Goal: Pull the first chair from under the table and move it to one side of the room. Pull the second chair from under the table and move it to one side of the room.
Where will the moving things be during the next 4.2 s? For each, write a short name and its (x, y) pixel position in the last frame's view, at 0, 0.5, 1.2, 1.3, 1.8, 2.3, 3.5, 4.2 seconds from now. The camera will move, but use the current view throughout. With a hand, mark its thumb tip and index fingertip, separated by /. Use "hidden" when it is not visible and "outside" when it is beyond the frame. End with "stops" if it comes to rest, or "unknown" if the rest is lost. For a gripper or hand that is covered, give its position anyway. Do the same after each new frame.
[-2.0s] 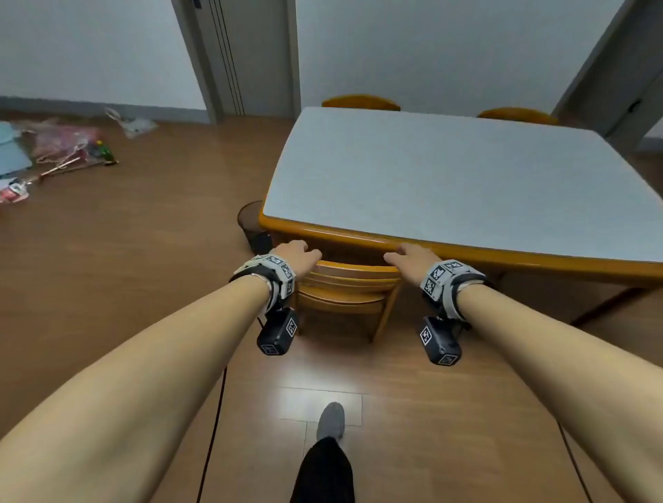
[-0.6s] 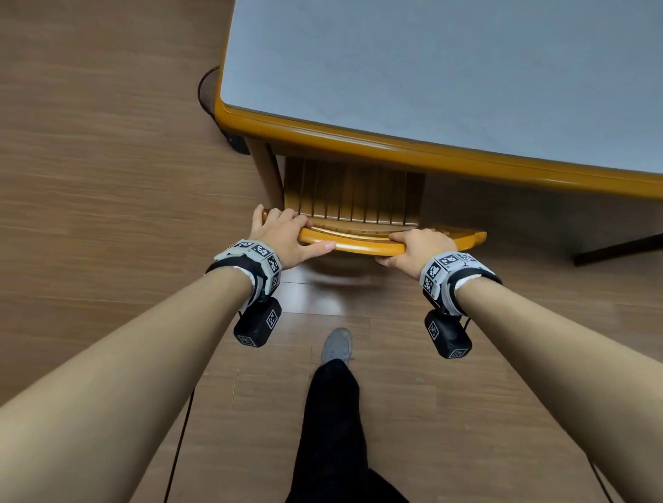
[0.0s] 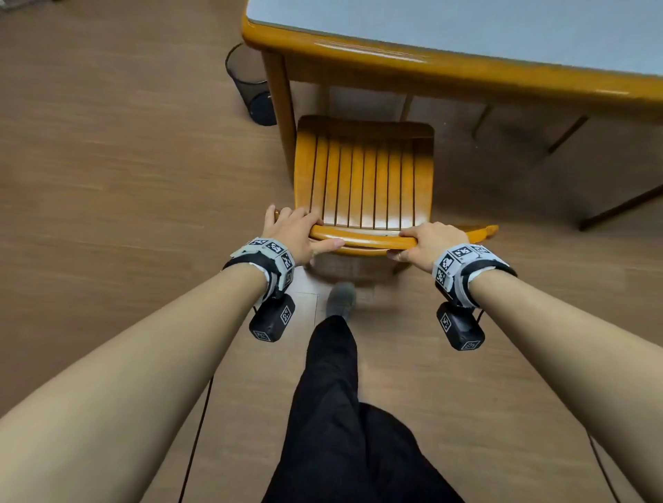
yellow wooden slatted chair: (363, 197) (370, 319) (391, 496) outside outside outside (400, 320) (400, 320)
left hand: (341, 239)/(321, 229) (351, 407)/(327, 369) outside outside outside outside outside outside
right hand: (390, 251)/(398, 239) (410, 406)/(413, 379) outside outside outside outside outside outside

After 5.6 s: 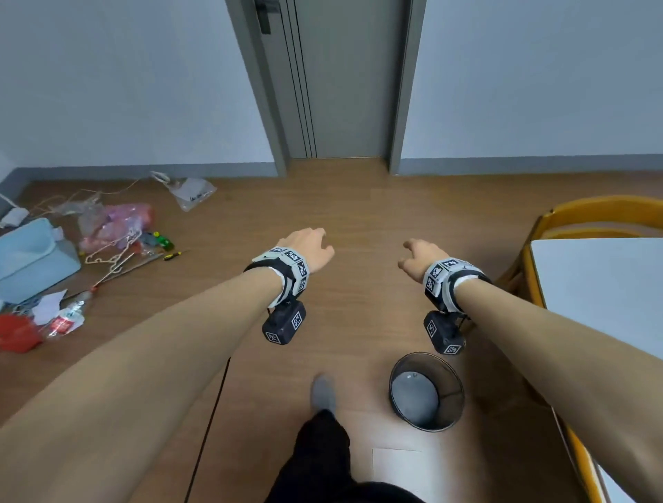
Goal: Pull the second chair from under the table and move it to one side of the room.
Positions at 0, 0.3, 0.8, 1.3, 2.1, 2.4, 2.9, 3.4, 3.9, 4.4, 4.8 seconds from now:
yellow wooden slatted chair: (580, 223) (580, 223) (580, 223) (580, 223) (613, 227) (607, 220) (592, 197) (535, 169) (453, 157) (397, 156) (345, 167)
left hand: (329, 245)/(323, 235) (381, 168)/(378, 163) (507, 132)/(505, 134) (610, 134)/(613, 140) (629, 205)/(647, 220) (627, 199)/(640, 212) (579, 170)/(592, 179) (494, 150)/(505, 157) (416, 147)/(426, 150) (371, 149)/(380, 152) (316, 165)/(325, 168)
right hand: (400, 261)/(406, 243) (435, 201)/(444, 194) (541, 178)/(556, 182) (619, 175)/(631, 186) (584, 201)/(589, 218) (590, 197)/(585, 206) (552, 178)/(548, 185) (484, 169)/(491, 176) (410, 169)/(420, 174) (365, 173)/(372, 175) (318, 191)/(319, 191)

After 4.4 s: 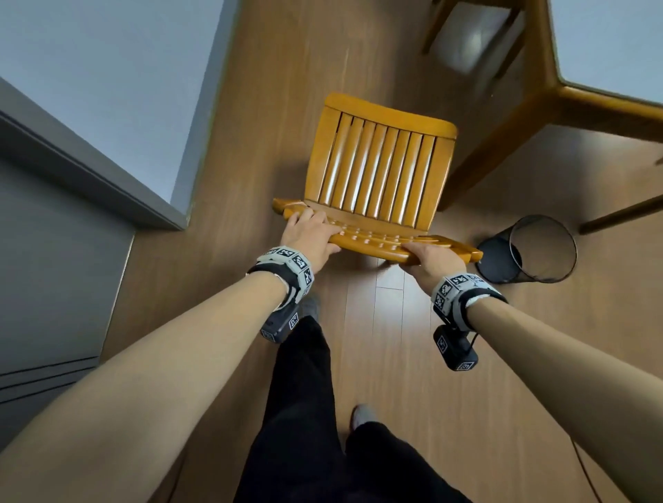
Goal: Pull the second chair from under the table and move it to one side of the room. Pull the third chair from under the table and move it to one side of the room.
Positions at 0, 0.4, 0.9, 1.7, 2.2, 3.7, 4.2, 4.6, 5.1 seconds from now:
yellow wooden slatted chair: (375, 195) (401, 292) (401, 323) (390, 300) (390, 300) hidden hidden hidden hidden
left hand: (340, 241)/(341, 225) (393, 366)/(386, 344) (393, 387)/(380, 366) (185, 92)/(193, 84) outside outside outside outside outside
right hand: (403, 262)/(400, 251) (460, 363)/(459, 359) (477, 388)/(457, 375) (279, 139)/(287, 132) outside outside outside outside outside

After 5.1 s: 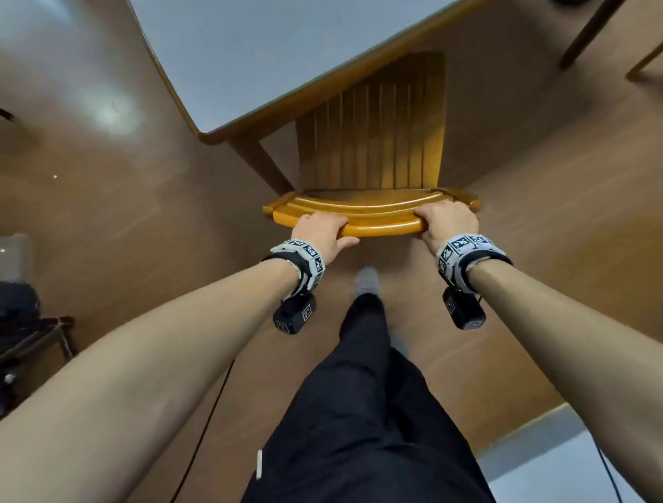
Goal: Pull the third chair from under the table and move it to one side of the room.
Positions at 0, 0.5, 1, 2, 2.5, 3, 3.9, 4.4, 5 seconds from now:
yellow wooden slatted chair: (371, 171) (372, 204) (349, 250) (260, 297) (214, 306) (207, 304) (233, 315) (246, 322) (328, 359)
left hand: (358, 236)/(340, 234) (295, 297)/(296, 276) (218, 314)/(234, 294) (115, 267)/(143, 263) (78, 268)/(107, 266) (86, 269)/(113, 268) (144, 263)/(163, 268) (164, 260)/(183, 266) (282, 307)/(290, 314)
right hand: (420, 232)/(419, 225) (354, 319)/(361, 303) (256, 362)/(266, 354) (106, 323)/(127, 327) (66, 317)/(80, 326) (81, 316)/(99, 330) (126, 326)/(139, 335) (140, 321)/(146, 332) (243, 380)/(255, 389)

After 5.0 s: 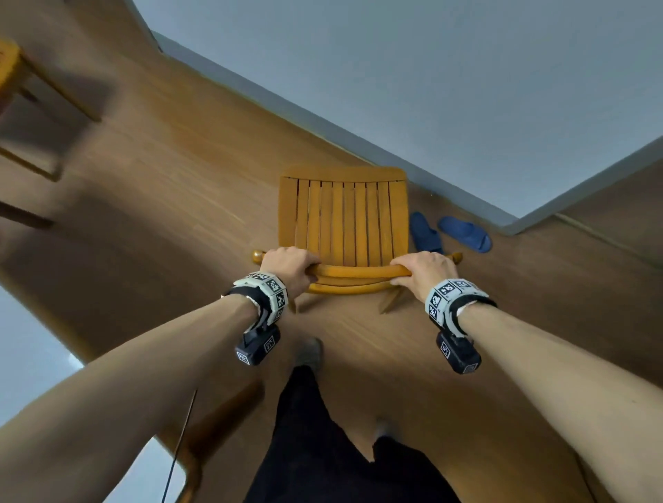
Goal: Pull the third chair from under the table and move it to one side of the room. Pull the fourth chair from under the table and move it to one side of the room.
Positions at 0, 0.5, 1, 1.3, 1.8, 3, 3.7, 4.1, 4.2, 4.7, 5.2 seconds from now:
yellow wooden slatted chair: (346, 241) (353, 191) (355, 157) (350, 157) (345, 163) (309, 145) stops
left hand: (317, 274)/(320, 268) (307, 184)/(312, 185) (296, 117)/(305, 121) (286, 123)/(287, 125) (274, 140)/(282, 141) outside outside outside outside outside outside
right hand: (389, 278)/(391, 269) (378, 203)/(383, 202) (367, 145)/(366, 146) (351, 155)/(348, 150) (334, 171)/(333, 168) outside outside outside outside outside outside

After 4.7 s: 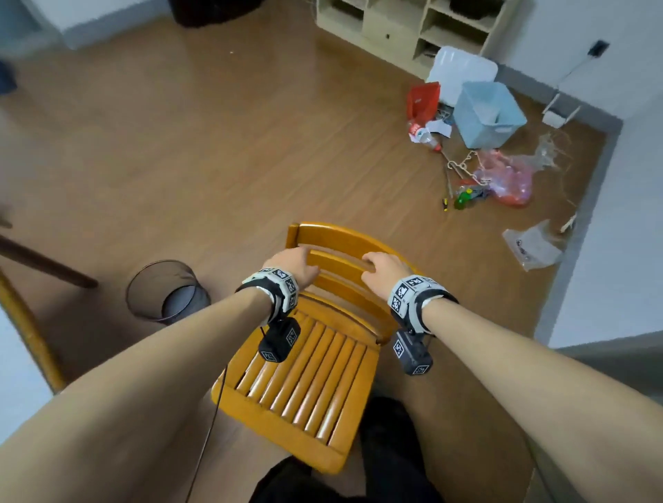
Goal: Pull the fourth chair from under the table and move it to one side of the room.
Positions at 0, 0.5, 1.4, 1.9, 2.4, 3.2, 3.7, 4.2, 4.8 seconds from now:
yellow wooden slatted chair: (316, 342) (316, 342) (316, 342) (316, 342) (321, 341) (278, 402) (250, 474) outside outside
left hand: (318, 267)/(312, 261) (265, 330)/(248, 334) (393, 328)/(381, 343) (402, 253)/(398, 271) (394, 262)/(395, 266) (338, 358)/(340, 363) (304, 445)/(306, 448) outside outside
right hand: (367, 272)/(365, 255) (322, 269)/(314, 268) (376, 253)/(359, 260) (362, 215)/(354, 226) (357, 235)/(351, 237) (274, 319)/(272, 318) (223, 407)/(227, 406) outside outside

